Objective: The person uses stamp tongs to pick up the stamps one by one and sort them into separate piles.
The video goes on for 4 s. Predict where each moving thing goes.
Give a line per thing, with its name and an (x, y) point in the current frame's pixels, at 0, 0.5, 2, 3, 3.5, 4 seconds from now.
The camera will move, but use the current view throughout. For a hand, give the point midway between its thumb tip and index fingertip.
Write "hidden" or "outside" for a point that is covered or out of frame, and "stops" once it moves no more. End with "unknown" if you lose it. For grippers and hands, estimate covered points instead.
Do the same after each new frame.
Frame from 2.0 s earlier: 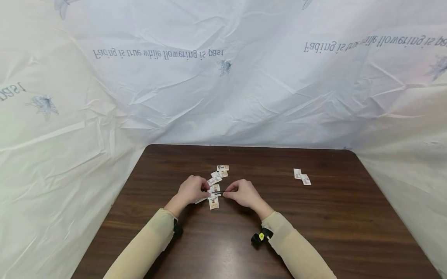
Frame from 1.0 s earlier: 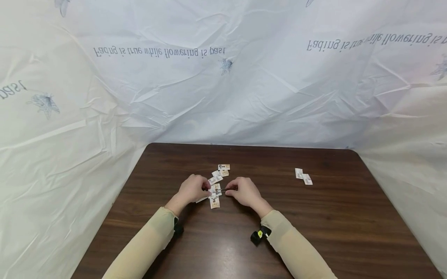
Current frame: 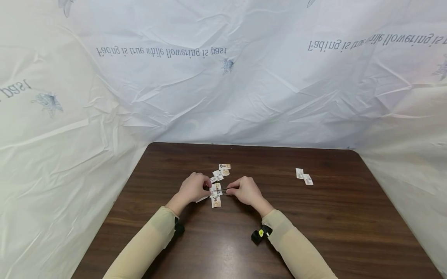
metal stamp tongs: (226, 190) (226, 190) (235, 185) (241, 186) (248, 186) (257, 185)
white postage stamp: (217, 192) (216, 191) (224, 183) (229, 183) (236, 183) (245, 181)
right hand: (227, 192) (228, 192) (239, 187) (245, 188) (252, 188) (262, 187)

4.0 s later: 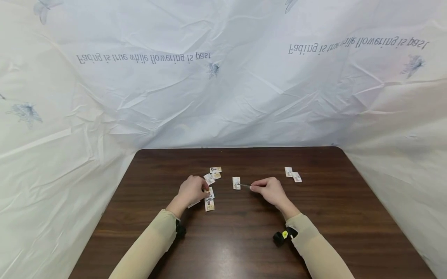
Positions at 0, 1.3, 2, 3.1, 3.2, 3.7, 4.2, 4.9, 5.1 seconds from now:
metal stamp tongs: (248, 186) (291, 184) (298, 183) stops
white postage stamp: (236, 183) (279, 178) (286, 176) stops
right hand: (253, 188) (296, 185) (304, 184) stops

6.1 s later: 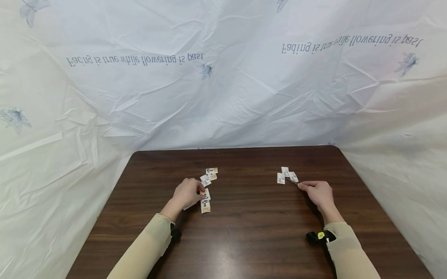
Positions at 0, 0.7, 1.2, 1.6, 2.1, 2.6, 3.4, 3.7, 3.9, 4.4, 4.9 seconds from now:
metal stamp tongs: (296, 184) (292, 180) (268, 181) (240, 185) (219, 183) (218, 183) (215, 180) stops
left hand: (205, 197) (205, 197) (201, 192) (195, 187) (203, 180) stops
right hand: (304, 186) (299, 183) (274, 183) (244, 185) (222, 184) (222, 184) (218, 180) stops

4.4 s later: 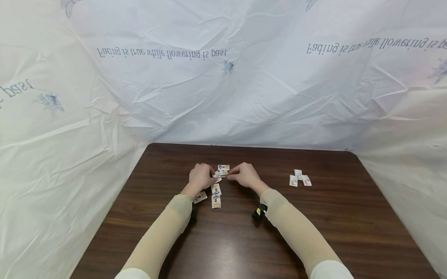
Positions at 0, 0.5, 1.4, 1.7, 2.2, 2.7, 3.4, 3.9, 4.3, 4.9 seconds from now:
metal stamp tongs: (226, 176) (226, 174) (228, 175) (229, 176) (230, 176) (233, 176) (246, 176) (257, 178) (266, 180) (281, 183)
white postage stamp: (218, 177) (218, 177) (219, 176) (219, 176) (220, 176) (222, 175) (235, 175) (245, 177) (255, 177) (269, 178)
left hand: (217, 179) (217, 179) (217, 178) (217, 178) (218, 177) (220, 175) (228, 173) (236, 175) (243, 177) (223, 178)
right hand: (229, 176) (229, 175) (231, 176) (231, 177) (233, 176) (236, 177) (250, 178) (261, 181) (271, 183) (287, 185)

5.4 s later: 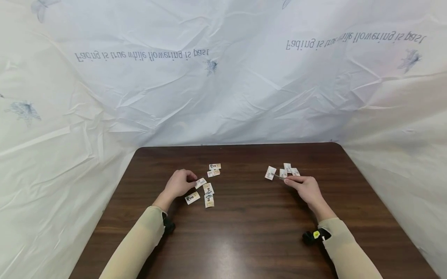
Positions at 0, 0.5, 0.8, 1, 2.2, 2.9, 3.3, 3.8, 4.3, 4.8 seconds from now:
metal stamp tongs: (282, 177) (291, 180) (294, 181) (298, 181) (303, 183) (304, 182) (279, 175) (219, 173) (214, 177) (210, 175)
white postage stamp: (270, 173) (277, 178) (280, 179) (284, 178) (289, 179) stops
right hand: (288, 180) (298, 183) (301, 183) (305, 183) (313, 186) (313, 185) (285, 176) (223, 175) (216, 179) (211, 174)

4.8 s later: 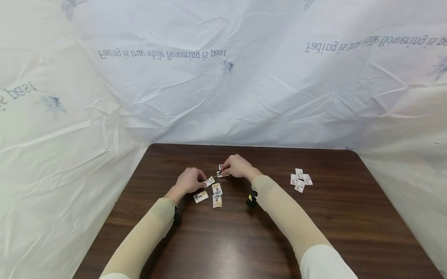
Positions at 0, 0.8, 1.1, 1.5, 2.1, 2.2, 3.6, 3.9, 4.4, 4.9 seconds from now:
metal stamp tongs: (220, 175) (219, 177) (219, 177) (216, 176) (219, 179) (219, 178) (214, 174) (215, 173) (217, 169) (234, 166)
white postage stamp: (210, 181) (209, 180) (209, 182) (209, 182) (208, 182) (208, 182) (208, 182) (208, 181) (209, 173) (222, 166)
left hand: (207, 184) (205, 183) (206, 183) (206, 183) (205, 183) (205, 183) (205, 183) (204, 182) (205, 174) (213, 173)
right hand: (222, 175) (221, 177) (222, 178) (220, 176) (224, 175) (223, 176) (219, 172) (219, 171) (224, 167) (238, 167)

